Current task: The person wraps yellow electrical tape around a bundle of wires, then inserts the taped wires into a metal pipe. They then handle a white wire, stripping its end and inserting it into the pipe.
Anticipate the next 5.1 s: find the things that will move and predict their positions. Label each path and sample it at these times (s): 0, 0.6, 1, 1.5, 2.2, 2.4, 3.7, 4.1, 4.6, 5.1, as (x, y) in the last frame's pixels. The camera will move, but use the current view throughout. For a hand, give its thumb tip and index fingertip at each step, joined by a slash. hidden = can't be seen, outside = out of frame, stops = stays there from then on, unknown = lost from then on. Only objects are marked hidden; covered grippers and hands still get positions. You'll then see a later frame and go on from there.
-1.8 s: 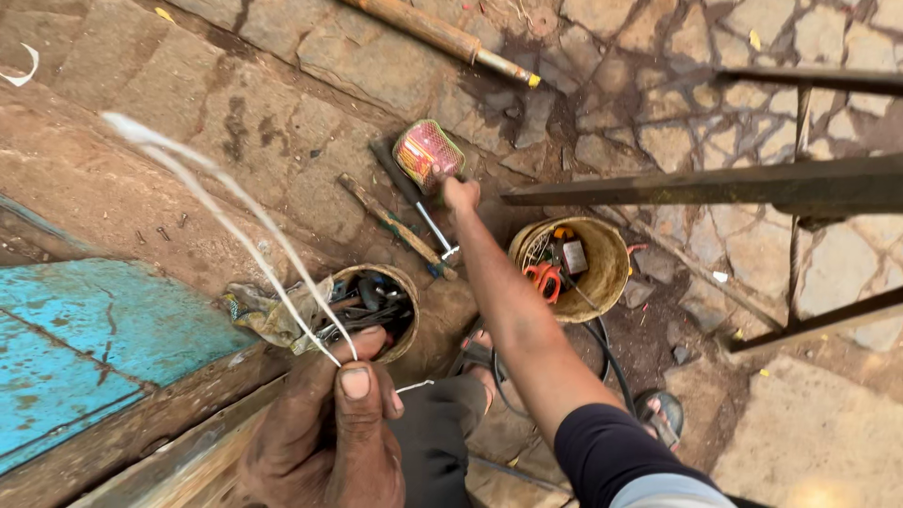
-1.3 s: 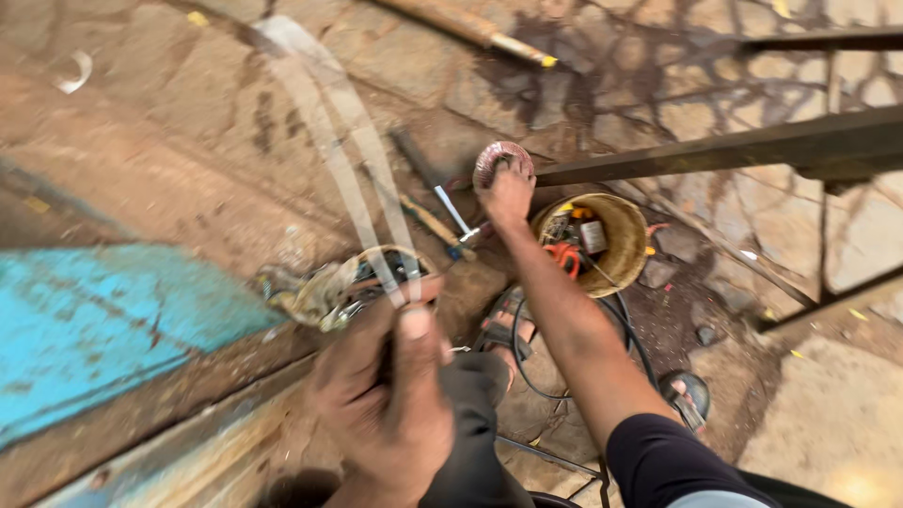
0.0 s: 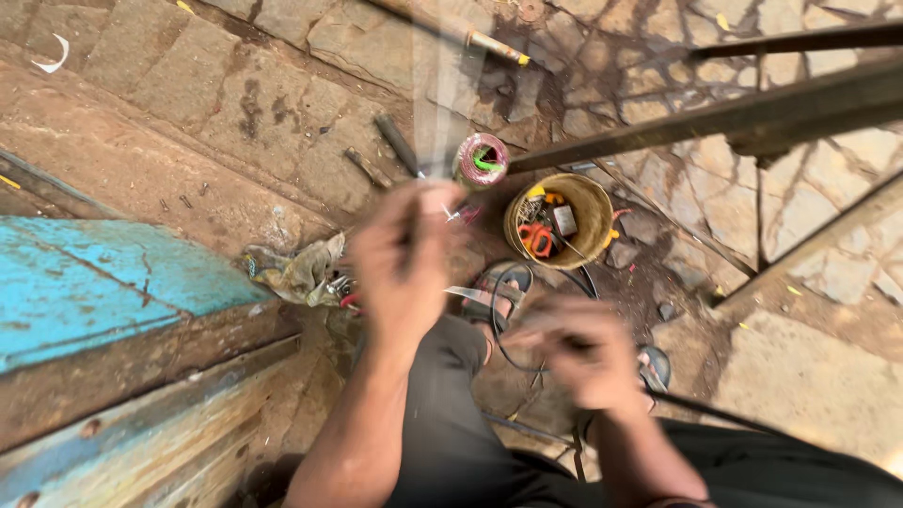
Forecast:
white wire: (437, 148) (472, 161) (381, 159) (411, 124) (526, 107) (398, 77) (278, 84) (704, 327) (697, 416) (675, 398)
thin red wire: (463, 214) (463, 214) (476, 284) (468, 222) hidden hidden (647, 422) (680, 430) (735, 442) (704, 441)
left hand: (441, 198)/(456, 189) (457, 194)/(452, 208) (374, 198)/(368, 217) (406, 172)/(413, 165) (533, 118)/(535, 134) (406, 74)/(403, 86) (289, 75)/(286, 90) (640, 353)/(640, 327) (680, 442)/(676, 415) (654, 410)/(648, 403)
right hand: (525, 337)/(504, 325) (520, 235)/(503, 231) (456, 202)/(456, 191) (467, 201)/(470, 203) (536, 262)/(522, 270) (641, 424)/(653, 453) outside (775, 404)/(773, 413) (777, 400)/(763, 384) (721, 405)/(709, 385)

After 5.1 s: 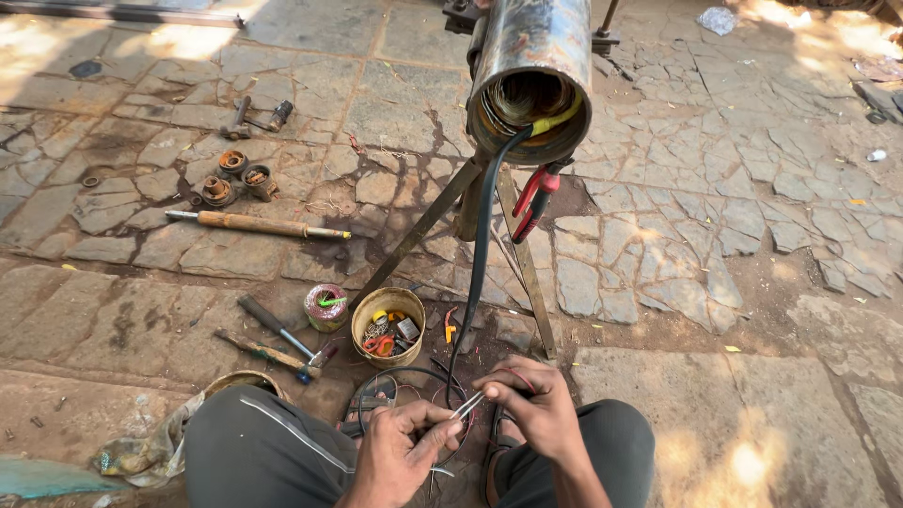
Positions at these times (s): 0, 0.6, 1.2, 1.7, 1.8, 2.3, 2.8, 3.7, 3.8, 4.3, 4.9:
white wire: (464, 408) (452, 386) (464, 405) (410, 397) (420, 409) (406, 339) (474, 253) (475, 86) (489, 91) (408, 138) (506, 319)
thin red wire: (473, 421) (512, 372) (513, 377) (555, 409) (591, 412) hidden hidden (596, 32) (595, 36) hidden hidden
black cable with yellow taped end: (481, 247) (481, 247) (481, 247) (481, 247) (481, 247) (481, 247) (483, 210) (382, 226) (402, 232) (436, 245) (436, 245)
left hand: (455, 425)/(455, 424) (442, 405)/(443, 403) (510, 424)/(505, 404) (446, 409)/(443, 406) (456, 426)/(453, 421) (456, 334)/(442, 308) (490, 233)/(479, 202) (483, 132)/(484, 129) (486, 128)/(483, 125) (433, 150)/(427, 133) (515, 330)/(498, 325)
right hand: (485, 395)/(481, 387) (525, 364)/(514, 336) (582, 361)/(536, 321) (644, 411)/(627, 434) (691, 406)/(668, 425) (640, 317)/(630, 303) (563, 86)/(595, 6) (575, 127)/(548, 49) (576, 119)/(552, 49) (502, 289)/(514, 270) (544, 290)/(531, 274)

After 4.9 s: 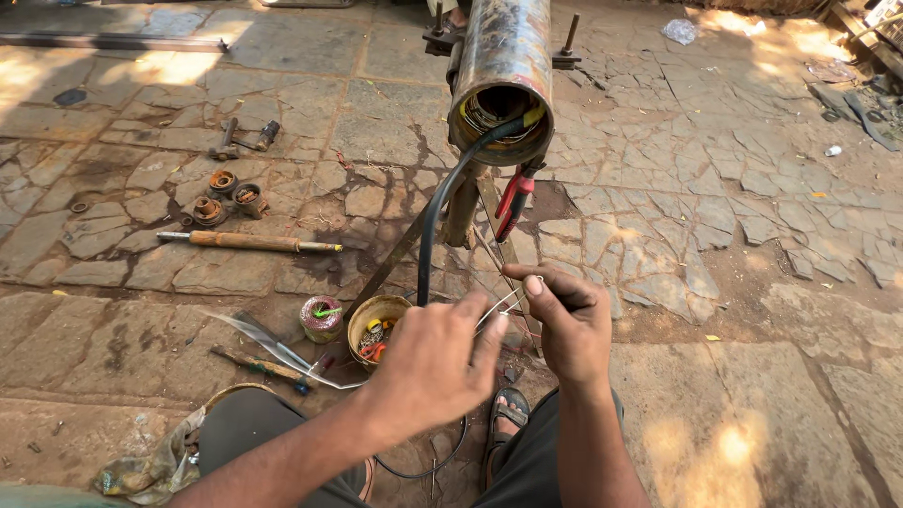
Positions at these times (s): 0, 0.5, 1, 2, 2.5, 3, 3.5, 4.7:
white wire: (494, 312) (470, 195) (435, 173) (500, 164) (519, 187) (524, 188) (506, 322) (458, 231)
thin red wire: hidden (517, 293) (552, 249) (578, 164) hidden hidden hidden hidden
black cable with yellow taped end: (426, 247) (422, 300) (409, 252) (503, 151) (493, 197) (505, 192) (501, 183) (466, 217)
left hand: (502, 321)/(487, 319) (479, 201)/(478, 238) (470, 142)/(474, 166) (496, 195)/(490, 207) (520, 246)/(511, 243) (533, 253)/(522, 247) (523, 237)/(508, 235) (461, 258)/(460, 281)
right hand: (528, 285)/(515, 272) (532, 261)/(521, 233) (569, 252)/(571, 243) (605, 178)/(618, 180) (561, 159)/(567, 156) (571, 170)/(581, 164) (550, 160)/(561, 168) (534, 151)/(560, 136)

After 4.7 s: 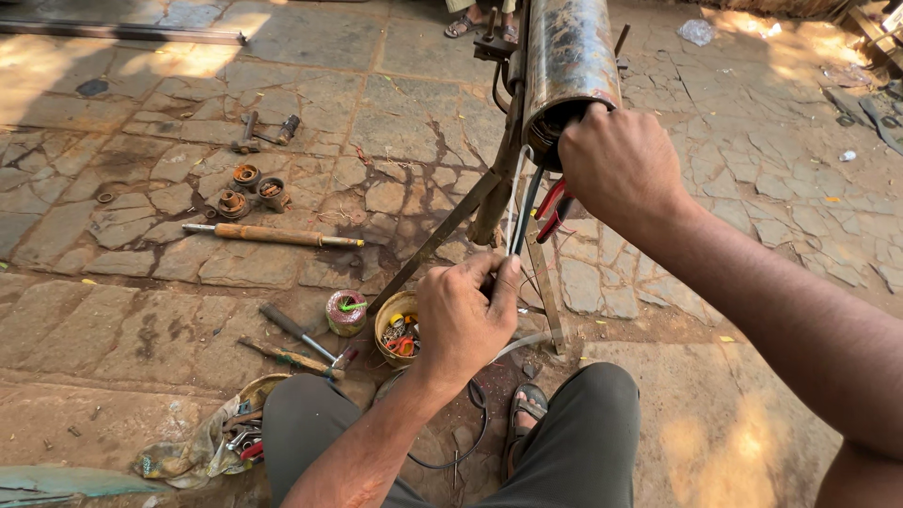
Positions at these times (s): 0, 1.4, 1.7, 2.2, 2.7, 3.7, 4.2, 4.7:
white wire: (514, 233) (513, 289) (526, 287) (553, 185) (555, 180) (542, 162) stops
thin red wire: hidden (631, 253) (631, 238) hidden hidden (594, 218) (617, 272) hidden
black cable with yellow taped end: (522, 219) (560, 140) (544, 157) (540, 202) (551, 212) (543, 170) stops
left hand: (517, 259)/(512, 280) (550, 198)/(527, 193) (545, 198)/(528, 211) (560, 236)/(542, 254) (568, 264)/(550, 271) (556, 209)/(562, 205) (598, 279)/(573, 283) (542, 247)/(526, 250)
right hand: (577, 155)/(603, 141) (649, 185)/(656, 180) (646, 180)/(646, 171) (604, 154)/(613, 149) (598, 149)/(613, 178) (627, 215)/(635, 196) (644, 287)/(641, 268) (731, 305)/(742, 275)

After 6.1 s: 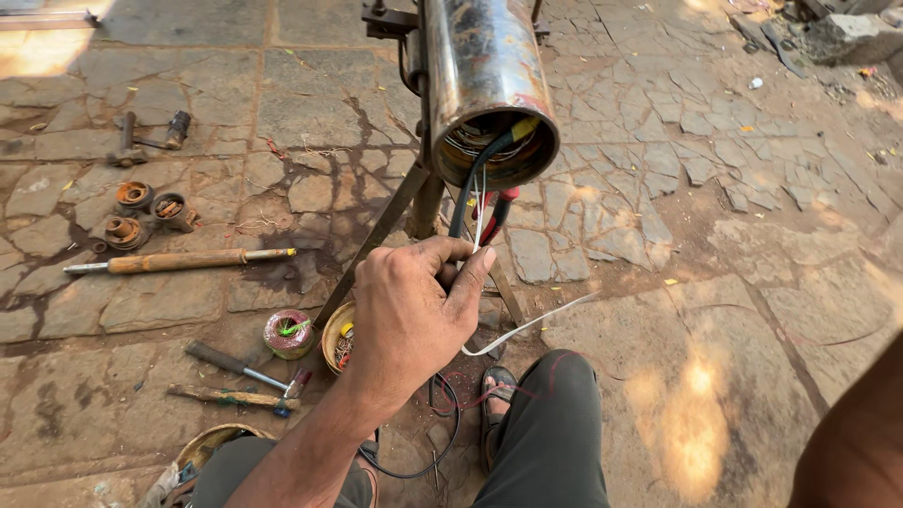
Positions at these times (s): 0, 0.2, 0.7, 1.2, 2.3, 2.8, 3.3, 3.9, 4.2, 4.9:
white wire: (480, 219) (478, 213) (470, 192) (464, 207) (467, 199) (470, 196) (470, 202) (465, 206) (464, 207) (450, 287)
thin red wire: (562, 360) (560, 342) (557, 290) (523, 227) (539, 242) (528, 241) (522, 232) (519, 217) (519, 228) (522, 225)
black cable with yellow taped end: (459, 214) (462, 213) (473, 216) (477, 226) (471, 213) (474, 220) (480, 222) (476, 215) (475, 215) (446, 265)
left hand: (491, 253)/(473, 266) (488, 245)/(481, 256) (499, 253)/(498, 264) (508, 266)/(498, 276) (501, 250)/(489, 264) (495, 267)/(488, 266) (506, 264)/(495, 269) (496, 264)/(489, 268) (499, 256)/(488, 272) (496, 318)/(479, 347)
right hand: (800, 157)/(815, 150) (659, 180)/(672, 176) (539, 154)/(554, 151) (542, 176)/(563, 185) (552, 163)/(573, 169) (536, 150)/(559, 165) (535, 156)/(565, 178) (540, 165)/(554, 179) (548, 166)/(553, 173) (546, 159)/(549, 159)

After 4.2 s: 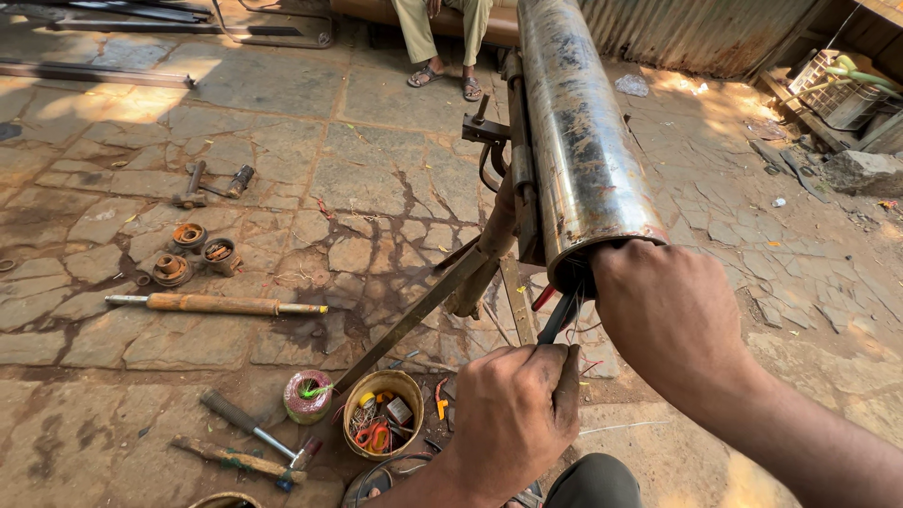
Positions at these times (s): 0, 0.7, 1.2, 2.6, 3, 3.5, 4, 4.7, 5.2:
white wire: (571, 322) (571, 371) (571, 386) (583, 306) (573, 303) (570, 290) (547, 276) (573, 420) (573, 420)
thin red wire: (586, 332) (587, 328) hidden (734, 365) (677, 304) (666, 304) (656, 310) (643, 309) (594, 374)
black cable with yellow taped end: (556, 319) (536, 365) (535, 377) (577, 282) (548, 298) (539, 287) (529, 273) (582, 272) (582, 272)
left hand: (572, 362)/(559, 376) (578, 432)/(557, 463) (575, 454)/(551, 485) (585, 358)/(553, 350) (570, 365)/(547, 360) (589, 340)/(575, 342) (554, 312)/(542, 307) (605, 326)/(601, 314) (560, 382)/(550, 377)
right hand: (620, 277)/(624, 283) (618, 269)/(619, 269) (598, 245)/(614, 247) (786, 265)/(792, 242) (721, 305)/(717, 292) (703, 312)/(702, 295) (698, 316)/(696, 305) (674, 306)/(694, 298) (647, 401)/(631, 373)

